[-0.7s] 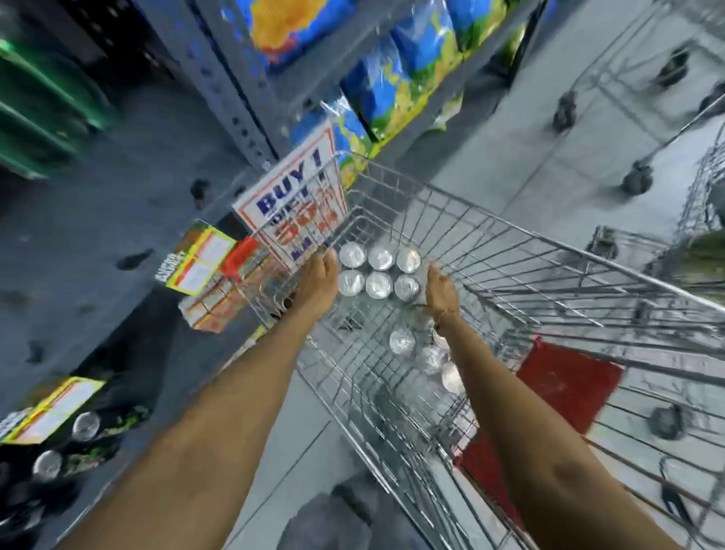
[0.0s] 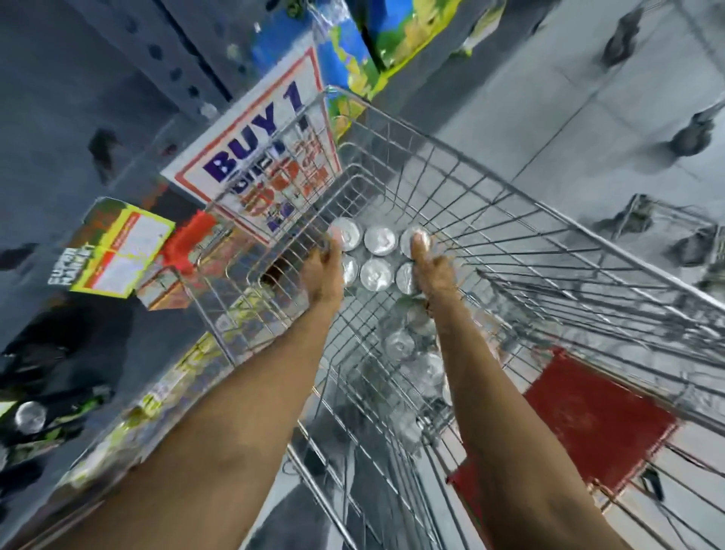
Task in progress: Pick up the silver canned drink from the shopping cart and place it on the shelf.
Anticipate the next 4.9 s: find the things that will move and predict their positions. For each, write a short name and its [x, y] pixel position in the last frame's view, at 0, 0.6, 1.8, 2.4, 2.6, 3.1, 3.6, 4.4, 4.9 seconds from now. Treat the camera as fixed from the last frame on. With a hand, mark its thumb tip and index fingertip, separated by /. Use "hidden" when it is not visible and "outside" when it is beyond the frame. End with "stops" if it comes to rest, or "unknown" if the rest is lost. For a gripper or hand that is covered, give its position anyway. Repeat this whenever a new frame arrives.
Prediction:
six-pack of green cans: [378, 260] [356, 243] outside outside stops
six-pack of silver Diet Coke cans: [419, 354] [419, 354] [419, 354] [419, 354] [419, 354] [442, 353] [443, 356] [99, 323] outside
left hand: [335, 234]/[342, 266] [271, 209]/[288, 264] outside outside [277, 276]/[300, 299] [429, 321]/[410, 327] [420, 322]/[397, 344] outside unknown
right hand: [414, 234]/[417, 264] [406, 210]/[413, 259] outside [55, 128]/[47, 164] [398, 273]/[382, 295] [479, 411]/[460, 414] [493, 357]/[486, 379] [172, 192]/[233, 281] outside

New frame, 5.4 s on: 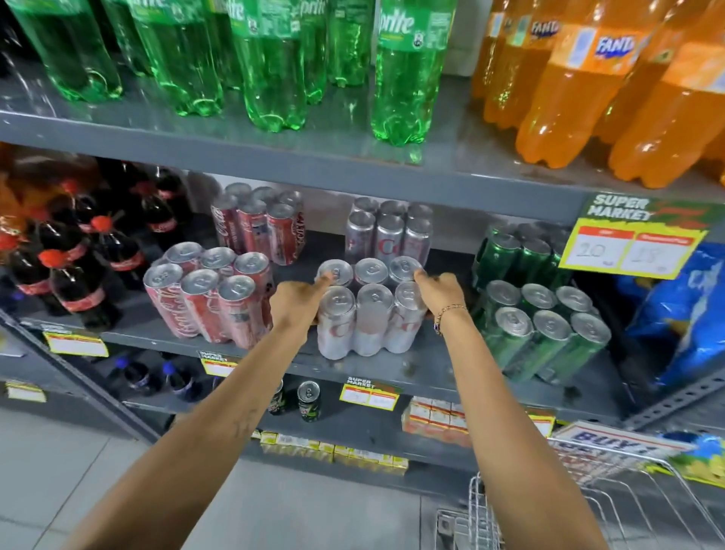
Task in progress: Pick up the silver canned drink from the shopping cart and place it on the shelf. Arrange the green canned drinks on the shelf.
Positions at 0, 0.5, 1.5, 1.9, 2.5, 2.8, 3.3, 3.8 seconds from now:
six-pack of silver Diet Coke cans: [369, 305] [372, 300] [379, 310] [379, 318] [372, 318] stops
left hand: [333, 266]/[322, 301] [298, 282]/[314, 290] [326, 308]/[351, 312] [324, 312]/[349, 314] [306, 318]/[306, 299] [425, 311]/[436, 284] [480, 313]/[484, 319] [490, 314]/[512, 321]
right hand: [415, 267]/[419, 286] [437, 269]/[424, 286] [444, 316]/[411, 319] [444, 328]/[415, 329] [450, 333]/[431, 329] [573, 330]/[553, 323] [616, 319]/[573, 323] [634, 328]/[595, 333]

